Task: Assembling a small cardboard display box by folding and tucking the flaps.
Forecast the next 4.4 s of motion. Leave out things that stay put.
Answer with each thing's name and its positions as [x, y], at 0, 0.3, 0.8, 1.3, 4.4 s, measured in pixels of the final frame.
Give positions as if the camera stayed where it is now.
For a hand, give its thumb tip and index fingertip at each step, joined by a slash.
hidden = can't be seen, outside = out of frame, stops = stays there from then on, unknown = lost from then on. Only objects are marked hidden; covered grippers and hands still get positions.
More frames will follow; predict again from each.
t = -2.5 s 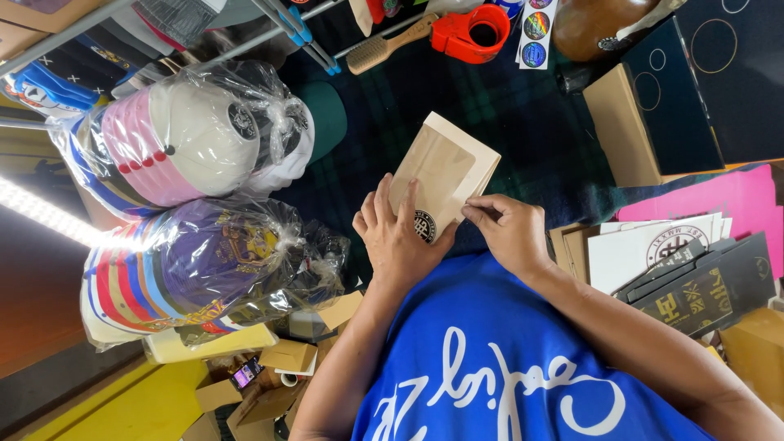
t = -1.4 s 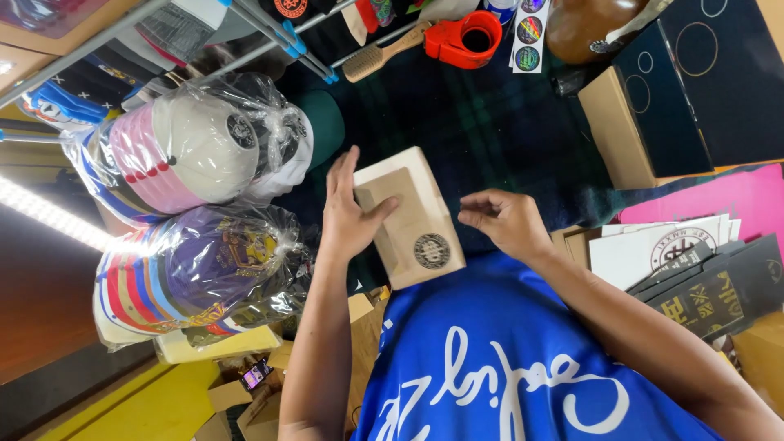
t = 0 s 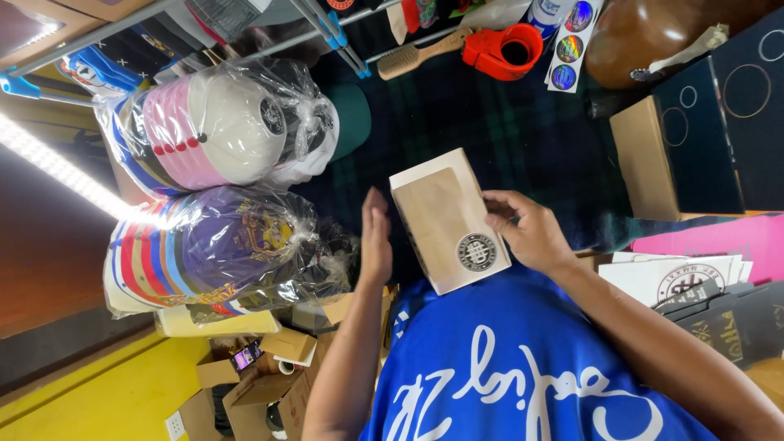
assembled white window box with round logo: [448, 220] [484, 202] [471, 203] [466, 216] hidden
left hand: [379, 210]/[375, 192] [441, 240]/[432, 223] [443, 231]/[412, 208] [425, 230]/[403, 214] outside
right hand: [489, 216]/[487, 194] [549, 187]/[532, 185] [557, 177]/[574, 157] [525, 222]/[537, 206] outside

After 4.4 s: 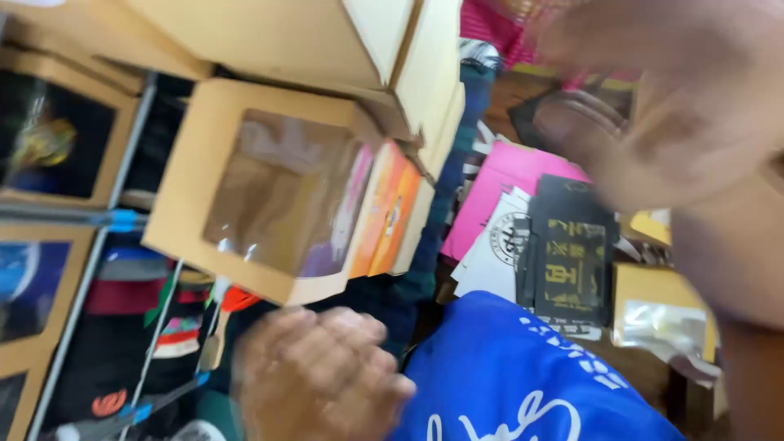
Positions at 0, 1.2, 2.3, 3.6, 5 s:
white fold-up window box with round logo: [496, 251] [502, 259] [346, 361] [282, 399] [306, 422]
left hand: [407, 372]/[378, 379] [433, 348]/[431, 334] [302, 433]/[270, 417] outside outside
right hand: [549, 97]/[555, 72] [478, 277]/[470, 278] [375, 347]/[380, 332] [285, 344]/[286, 329] [276, 395]/[254, 372]

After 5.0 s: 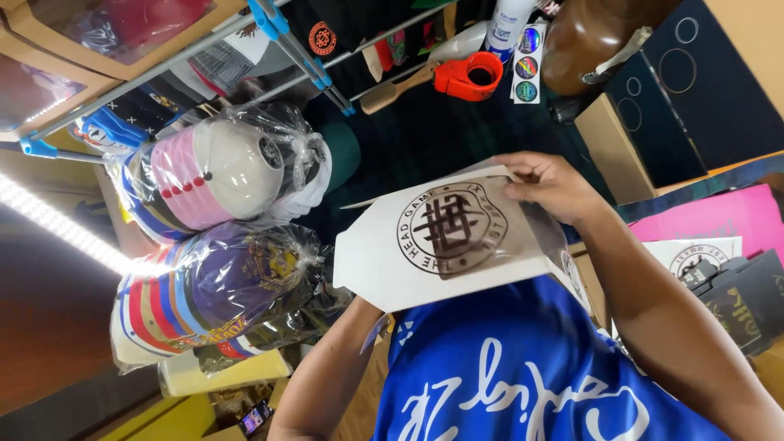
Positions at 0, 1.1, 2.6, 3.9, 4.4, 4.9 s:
white fold-up window box with round logo: [453, 239] [459, 208] [443, 167] [392, 193] [432, 156] [452, 191]
left hand: [358, 267]/[362, 258] [349, 248]/[353, 228] [468, 257]/[436, 214] [375, 239]/[350, 221] [416, 225]/[380, 222] [415, 200]/[372, 149]
right hand: [500, 196]/[490, 160] [510, 215]/[507, 222] [482, 240]/[475, 237] [484, 203]/[494, 195] [466, 223]/[478, 226] [520, 234]/[524, 232]

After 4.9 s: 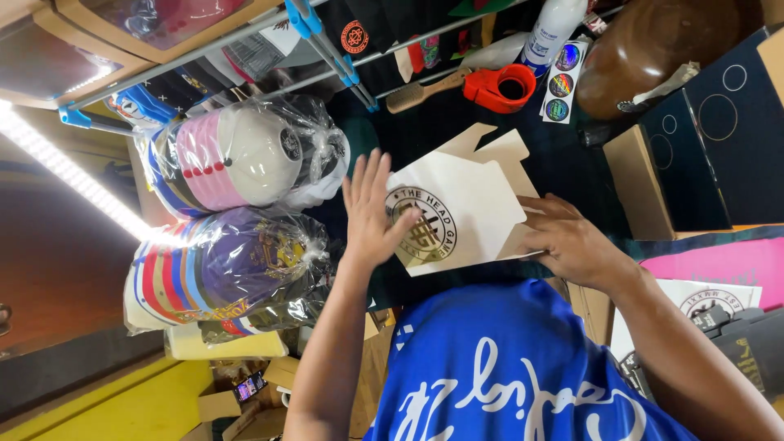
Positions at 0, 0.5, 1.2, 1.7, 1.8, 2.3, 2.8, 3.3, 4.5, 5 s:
white fold-up window box with round logo: [459, 206] [447, 238] [447, 224] [456, 226] [462, 223] [467, 199] [475, 209] [466, 226] [444, 224] [444, 228]
left hand: [421, 211]/[385, 155] [405, 234]/[407, 216] [433, 280]/[366, 200] [404, 239]/[391, 195] [406, 236]/[402, 208] [428, 242]/[410, 212] [428, 241]/[442, 203] [433, 252]/[442, 201] [445, 210]/[442, 166] [455, 207]/[445, 166]
right hand: [522, 258]/[526, 256] [527, 251]/[521, 256] [537, 254]/[518, 239] [504, 219]/[508, 216] [521, 198]/[515, 182] [494, 171]/[507, 122] [510, 162]/[513, 149] [483, 180]/[486, 169] [471, 210]/[491, 168] [450, 228]/[460, 188]

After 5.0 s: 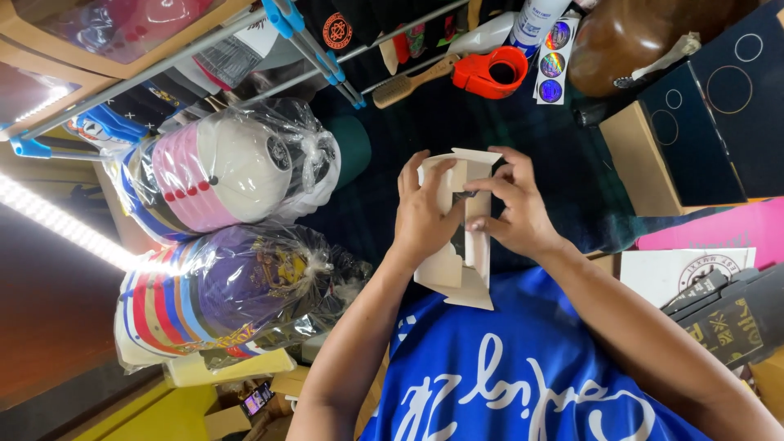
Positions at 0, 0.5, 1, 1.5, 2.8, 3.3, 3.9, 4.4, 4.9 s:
white fold-up window box with round logo: [456, 227] [455, 231] [455, 237] [457, 236] [466, 229] [477, 231] [480, 228] [469, 233] [465, 233]
left hand: [463, 203]/[450, 161] [461, 215]/[444, 166] [454, 215]/[441, 166] [449, 216]/[442, 181] [453, 205]/[437, 180] [462, 213]/[441, 192] [470, 215]/[445, 191] [459, 201]/[442, 194] [458, 217]/[439, 189]
right hand: [464, 227]/[469, 183] [484, 192]/[479, 187] [505, 192]/[465, 147] [495, 196]/[467, 192] [474, 307]/[482, 291] [460, 265]/[469, 246] [472, 250]/[481, 238] [535, 219]/[518, 190] [468, 233]/[468, 202]

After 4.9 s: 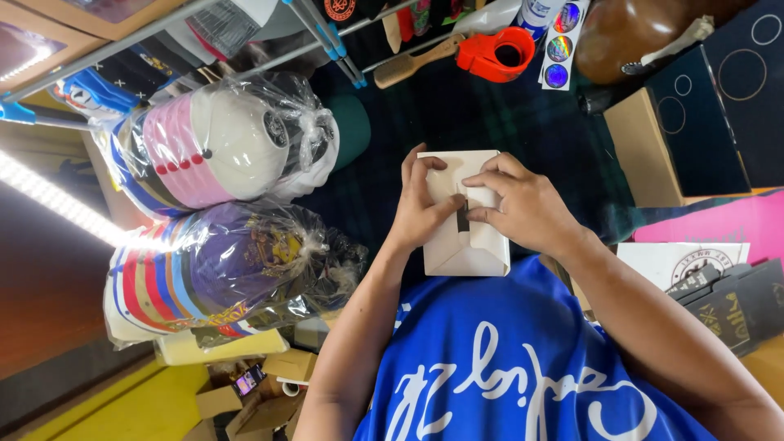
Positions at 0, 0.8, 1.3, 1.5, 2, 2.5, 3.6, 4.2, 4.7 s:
white fold-up window box with round logo: [466, 214] [471, 212] [464, 213] [463, 210] [465, 209] [470, 206] [500, 109] [467, 194] [442, 222]
left hand: [459, 198]/[441, 169] [463, 199]/[449, 171] [436, 181]/[443, 166] [429, 176]/[436, 156] [432, 185]/[443, 167] [474, 239]/[478, 204] [464, 181]/[434, 151] [430, 237]/[419, 237] [366, 200]/[377, 187]
right hand: [469, 214]/[471, 182] [472, 196]/[473, 164] [473, 223]/[504, 162] [460, 230]/[500, 166] [480, 216]/[514, 165] [485, 203]/[509, 163] [511, 177]/[551, 131] [530, 196]/[514, 140] [510, 210]/[484, 165]

